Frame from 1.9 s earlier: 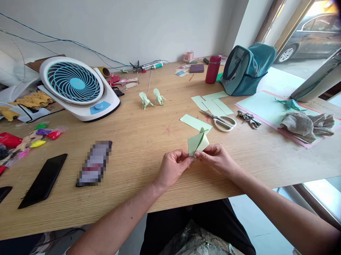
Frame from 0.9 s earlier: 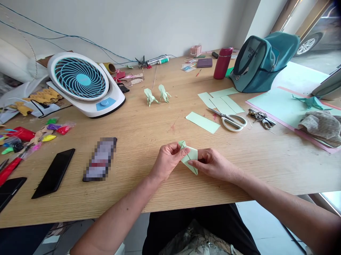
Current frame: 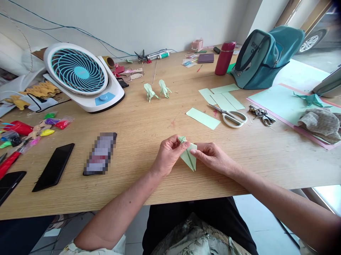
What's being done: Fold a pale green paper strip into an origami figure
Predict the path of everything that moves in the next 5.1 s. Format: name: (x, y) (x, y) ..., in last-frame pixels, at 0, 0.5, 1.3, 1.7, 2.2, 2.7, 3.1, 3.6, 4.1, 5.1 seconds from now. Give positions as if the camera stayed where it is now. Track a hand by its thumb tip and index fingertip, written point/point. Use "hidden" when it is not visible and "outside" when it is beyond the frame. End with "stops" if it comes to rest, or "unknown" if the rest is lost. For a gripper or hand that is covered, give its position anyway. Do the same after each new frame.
folded pale green origami paper: (189, 155) (187, 148) (189, 144) (188, 146) (182, 142) (181, 143) (185, 146) (185, 146) (186, 145) (186, 150)
left hand: (192, 142)/(183, 150) (188, 137)/(180, 144) (185, 136)/(180, 149) (187, 138)/(182, 148) (182, 134)/(174, 146) (182, 134)/(172, 145) (188, 139)/(176, 149) (189, 141)/(176, 151) (188, 140)/(178, 150) (187, 139)/(181, 148)
right hand: (190, 152)/(203, 160) (186, 163)/(189, 171) (187, 162)/(190, 171) (186, 163)/(192, 173) (187, 172)/(196, 175) (192, 152)/(191, 160) (190, 155)/(196, 162) (189, 156)/(196, 162) (189, 160)/(197, 167) (189, 167)/(203, 167)

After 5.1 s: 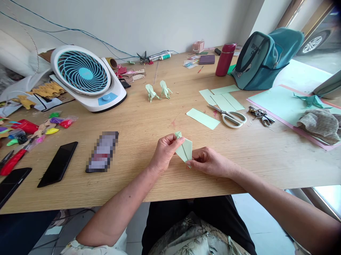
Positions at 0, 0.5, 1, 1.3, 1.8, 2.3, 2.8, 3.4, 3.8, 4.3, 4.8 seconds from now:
folded pale green origami paper: (185, 149) (184, 150) (188, 158) (184, 146) (184, 144) (187, 149) (187, 154) (194, 163) (196, 162) (199, 164) (199, 163)
left hand: (186, 138)/(180, 146) (186, 137)/(181, 147) (192, 142)/(183, 152) (184, 133)/(174, 145) (183, 133)/(176, 144) (185, 139)/(188, 140) (184, 144)/(186, 145) (189, 152)/(191, 153) (200, 164)/(196, 157) (192, 168)/(203, 158) (194, 167)/(199, 163)
right hand: (188, 165)/(202, 166) (186, 167)/(199, 168) (188, 149)/(200, 163) (186, 162)/(193, 168) (186, 163)/(200, 165) (199, 148)/(197, 137) (198, 157)/(190, 148) (202, 155)/(193, 154) (203, 157)/(199, 158) (207, 161)/(200, 161) (206, 157)/(206, 161)

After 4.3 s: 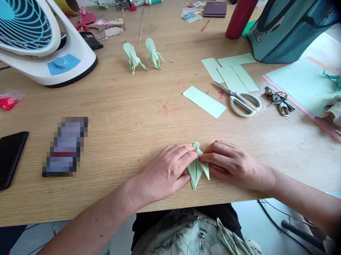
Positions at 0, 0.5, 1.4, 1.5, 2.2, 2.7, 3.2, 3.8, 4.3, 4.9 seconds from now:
left hand: (188, 171)/(203, 159) (190, 170)/(197, 165) (191, 170)/(196, 162) (189, 169)/(200, 160) (190, 170)/(202, 159) (189, 170)/(200, 161) (189, 172)/(202, 159) (197, 178)/(204, 156) (205, 178)/(203, 147) (206, 179)/(202, 145)
right hand: (208, 164)/(199, 163) (207, 158)/(207, 162) (203, 151)/(199, 140) (202, 150)/(197, 138) (215, 149)/(204, 140) (219, 167)/(204, 161) (220, 170)/(203, 161) (213, 172)/(200, 163) (213, 172)/(204, 164) (213, 172)/(201, 160)

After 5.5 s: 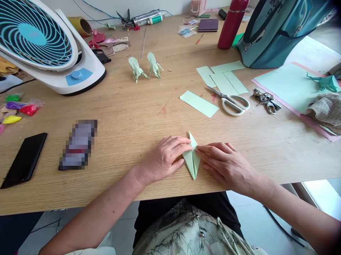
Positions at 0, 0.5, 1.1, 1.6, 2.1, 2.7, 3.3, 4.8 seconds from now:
left hand: (183, 156)/(193, 151) (187, 152)/(191, 154) (186, 149)/(185, 136) (183, 158)/(193, 151) (186, 175)/(192, 151) (192, 182)/(191, 150) (198, 185)/(190, 150) (202, 177)/(192, 138)
right hand: (206, 164)/(194, 154) (206, 165)/(196, 157) (206, 165)/(195, 155) (206, 165)/(195, 157) (205, 165)/(195, 157) (200, 169)/(193, 155) (191, 174)/(190, 152) (195, 171)/(191, 153)

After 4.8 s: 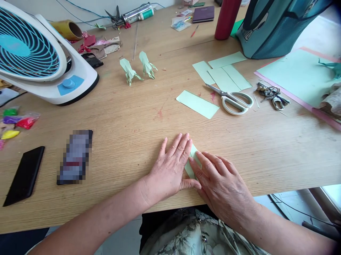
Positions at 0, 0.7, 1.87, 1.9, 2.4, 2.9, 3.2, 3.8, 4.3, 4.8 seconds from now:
folded pale green origami paper: (192, 159) (190, 157) (169, 128) (168, 129) (171, 139) (171, 152) (170, 157) (170, 162) (171, 159) (174, 160)
left hand: (204, 186)/(191, 143) (197, 170)/(190, 145) (172, 122)/(166, 115) (171, 122)/(167, 117) (172, 133)/(169, 135) (175, 139)/(165, 146) (173, 136)/(159, 146) (172, 135)/(158, 146) (174, 134)/(162, 146) (180, 139)/(164, 148)
right hand: (196, 179)/(190, 159) (196, 179)/(189, 165) (168, 126)/(178, 135) (167, 126)/(178, 135) (169, 135)/(186, 140) (169, 150)/(187, 149) (169, 155)/(190, 152) (168, 151)/(188, 152) (166, 157)/(184, 152) (165, 159)/(184, 154)

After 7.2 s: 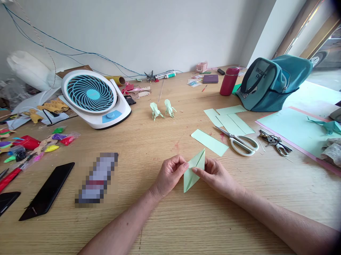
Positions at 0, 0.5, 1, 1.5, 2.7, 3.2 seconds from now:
left hand: (190, 163)/(184, 172) (190, 162)/(183, 171) (192, 164)/(183, 172) (192, 165)/(183, 171) (198, 168)/(187, 177) (195, 166)/(184, 177)
right hand: (190, 170)/(195, 173) (190, 169)/(194, 173) (191, 169)/(194, 173) (191, 170)/(193, 174) (194, 163)/(196, 167) (198, 158)/(198, 162)

